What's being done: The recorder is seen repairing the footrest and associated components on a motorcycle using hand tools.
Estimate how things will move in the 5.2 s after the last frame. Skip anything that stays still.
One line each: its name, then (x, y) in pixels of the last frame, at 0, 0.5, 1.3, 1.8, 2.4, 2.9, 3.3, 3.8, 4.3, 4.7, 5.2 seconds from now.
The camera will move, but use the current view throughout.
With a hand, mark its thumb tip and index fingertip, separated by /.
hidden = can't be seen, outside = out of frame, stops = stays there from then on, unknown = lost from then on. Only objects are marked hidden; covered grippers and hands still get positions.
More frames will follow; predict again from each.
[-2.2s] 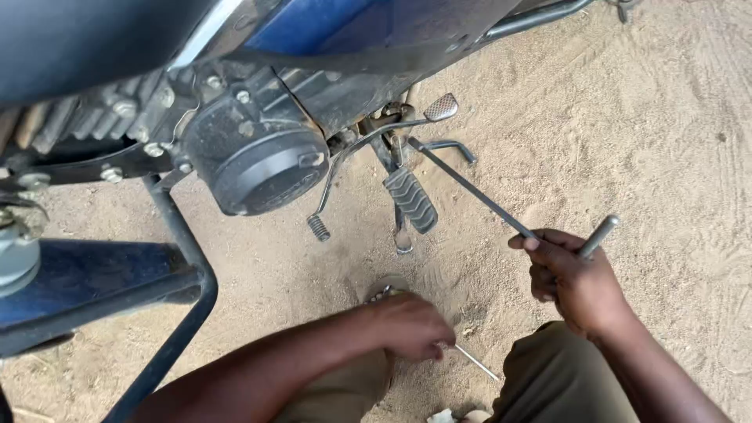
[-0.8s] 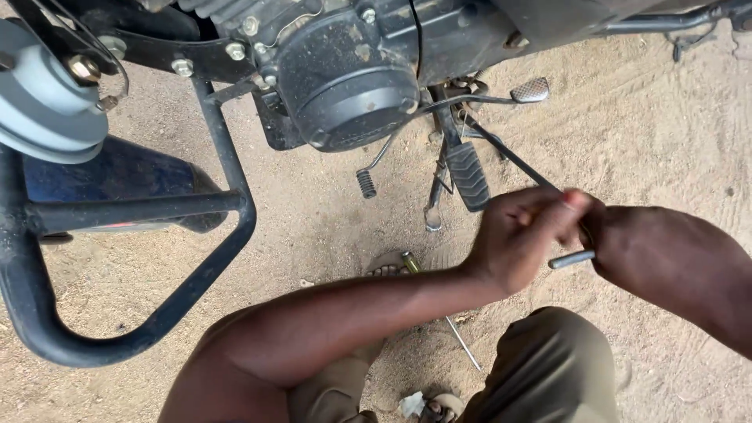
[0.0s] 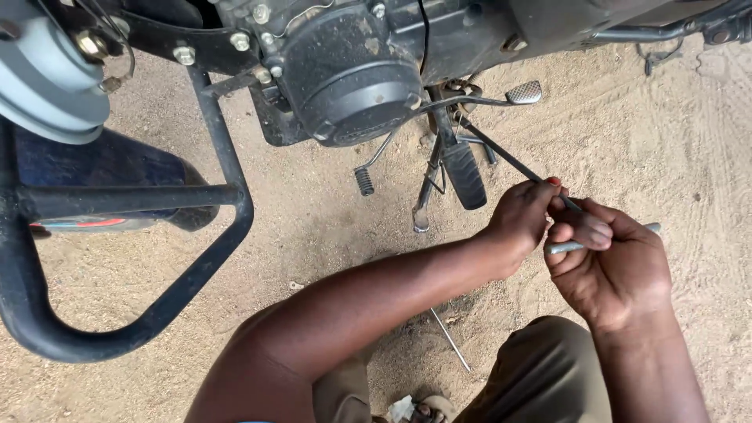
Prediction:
T-handle socket wrench: (537, 180) (543, 188) (558, 205) (569, 205) (591, 185) (548, 204) (546, 196) (557, 200) (571, 232) (518, 214) (548, 194)
left hand: (554, 180)/(570, 200) (535, 172)/(546, 199) (427, 130)/(437, 131) (446, 129)/(445, 131) (441, 131)/(442, 136) (442, 129)/(441, 134) (434, 154)/(431, 158) (546, 202)/(556, 190) (580, 224)/(604, 210) (656, 222)/(620, 262) (547, 206)/(561, 226)
right hand: (603, 202)/(566, 200) (565, 207)/(543, 216) (572, 243)/(568, 238) (589, 242)/(591, 232) (611, 210)/(647, 192) (563, 256)/(571, 238) (604, 249)/(573, 203) (582, 261)/(580, 212) (593, 226)/(552, 225) (542, 258)/(524, 262) (596, 260)/(601, 249)

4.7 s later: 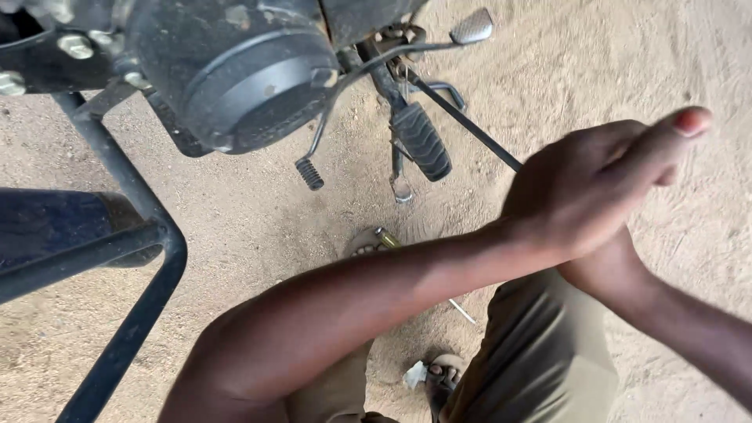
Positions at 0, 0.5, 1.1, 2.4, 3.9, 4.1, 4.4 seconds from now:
T-handle socket wrench: (503, 156) (539, 118) (549, 137) (574, 113) hidden (676, 273) (602, 183)
motorcycle side stand: (397, 159) (397, 159) (397, 159) (397, 159) outside outside outside
left hand: (690, 142)/(638, 196) (538, 142)/(559, 162) (549, 121)/(568, 126) (482, 191)/(477, 214) (602, 60)/outside (627, 90)/(596, 50) (582, 164)/(560, 117)
right hand: (539, 204)/(518, 211) (606, 191)/(612, 176) (691, 165)/(633, 167) (607, 131)/(597, 157) unknown

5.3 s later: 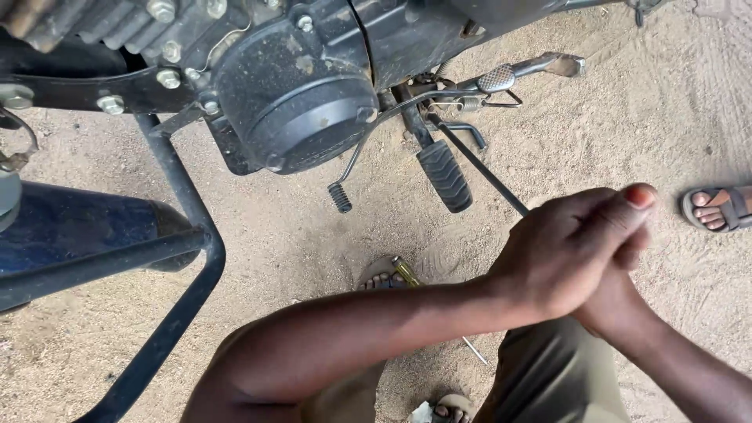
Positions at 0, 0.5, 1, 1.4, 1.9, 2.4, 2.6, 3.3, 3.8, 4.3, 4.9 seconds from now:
T-handle socket wrench: (513, 202) (498, 193) (511, 195) (521, 194) (520, 186) (513, 185) (517, 188) (499, 177) (508, 190) (552, 188) (530, 205)
left hand: (641, 213)/(622, 254) (494, 204)/(512, 229) (519, 174)/(535, 197) (515, 179)/(510, 183) (685, 191)/(618, 243) (505, 169)/(518, 187) (512, 168)/(528, 183) (507, 171)/(521, 185) (390, 169)/(400, 165) (415, 121)/(420, 121) (405, 123)/(408, 120)
right hand: (538, 241)/(540, 234) (567, 255)/(542, 212) (609, 231)/(553, 236) (566, 208)/(545, 209) (621, 224)/(611, 208) (556, 238)/(538, 199) (579, 261)/(594, 226) (528, 230)/(516, 197) (529, 256)/(533, 214) (601, 246)/(643, 224) (585, 214)/(543, 214)

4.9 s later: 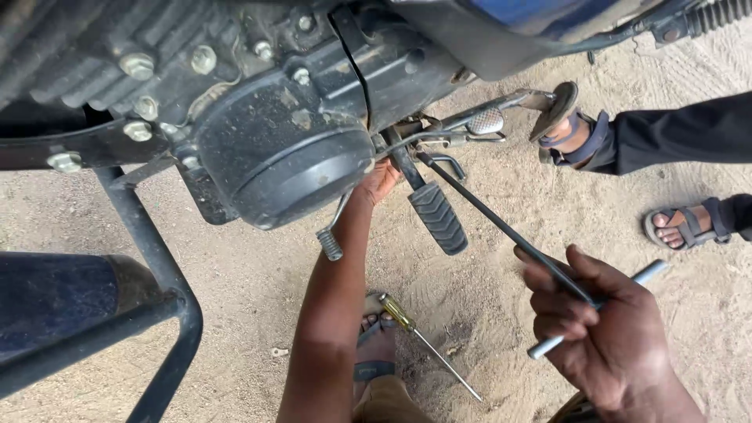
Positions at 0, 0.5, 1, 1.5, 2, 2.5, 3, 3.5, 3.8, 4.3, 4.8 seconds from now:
T-handle socket wrench: (523, 244) (498, 232) (495, 236) (497, 237) (504, 239) (517, 229) (518, 244) (520, 232) (516, 220) (521, 227) (522, 232)
left hand: (390, 143)/(393, 140) (389, 146)/(395, 145) (426, 234)/(437, 242) (492, 231)/(488, 226) (493, 223)/(479, 214) (511, 217)/(493, 211) (499, 222)/(505, 224) (504, 212)/(513, 215) (502, 208)/(516, 212) (501, 197)/(510, 205) (497, 201)/(511, 206)
right hand: (580, 258)/(535, 254) (538, 297)/(504, 248) (536, 289)/(514, 240) (529, 297)/(525, 262) (595, 274)/(535, 283) (560, 260)/(528, 261) (570, 364)/(616, 313) (571, 260)/(531, 253) (556, 288)/(546, 260) (648, 281)/(555, 277) (560, 273)/(535, 263)

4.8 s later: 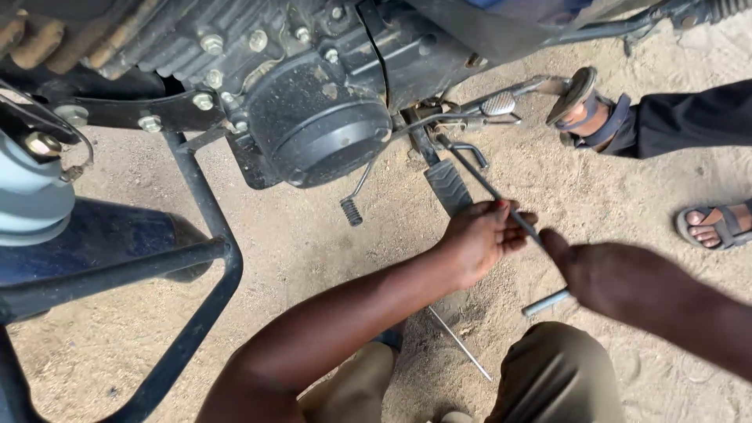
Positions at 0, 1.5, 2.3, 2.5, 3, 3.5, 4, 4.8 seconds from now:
T-handle socket wrench: (522, 222) (517, 217) (522, 213) (526, 219) (523, 214) (525, 204) (524, 207) (526, 222)
left hand: (502, 197)/(515, 202) (490, 192)/(506, 194) (497, 189)/(513, 190) (498, 191)/(512, 191) (504, 191)/(520, 191) (507, 186)/(519, 188) (508, 190)/(526, 190) (518, 201)/(529, 201)
right hand: (551, 254)/(530, 247) (557, 245)/(544, 207) (562, 259)/(541, 238) (596, 274)/(619, 255) (624, 284)/(647, 258) (575, 265)/(593, 250) (605, 285)/(633, 260) (574, 278)/(594, 250)

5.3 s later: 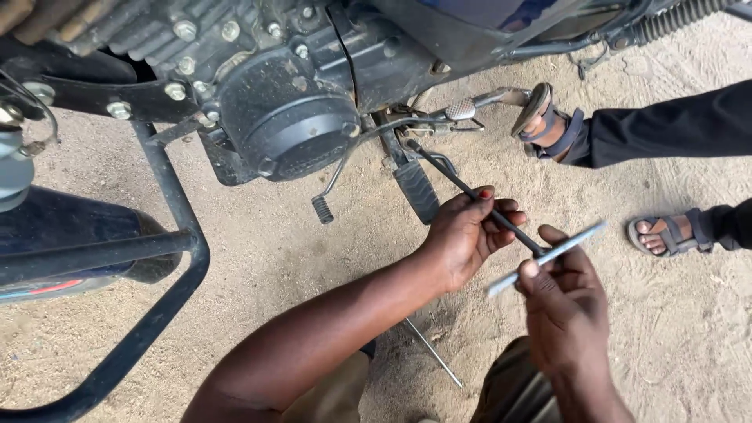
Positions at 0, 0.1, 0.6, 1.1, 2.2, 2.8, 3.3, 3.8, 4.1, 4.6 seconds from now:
T-handle socket wrench: (491, 214) (491, 211) (496, 205) (491, 216) (500, 202) (479, 197) (491, 206) (501, 213) (502, 211) (507, 221)
left hand: (487, 197)/(494, 196) (484, 193)/(492, 193) (486, 189)/(497, 189) (482, 191)/(495, 188) (477, 186)/(492, 195) (483, 184)/(500, 198) (494, 194)/(506, 203) (473, 212)/(498, 223) (494, 201)/(505, 203) (508, 204)/(509, 211)
right hand: (538, 271)/(547, 243) (532, 267)/(543, 233) (538, 254)/(552, 224) (556, 282)/(562, 264) (611, 313)/(604, 296) (521, 255)/(497, 205) (564, 247)/(525, 244) (551, 258)/(538, 241) (542, 267)/(570, 225) (569, 249)/(540, 249)

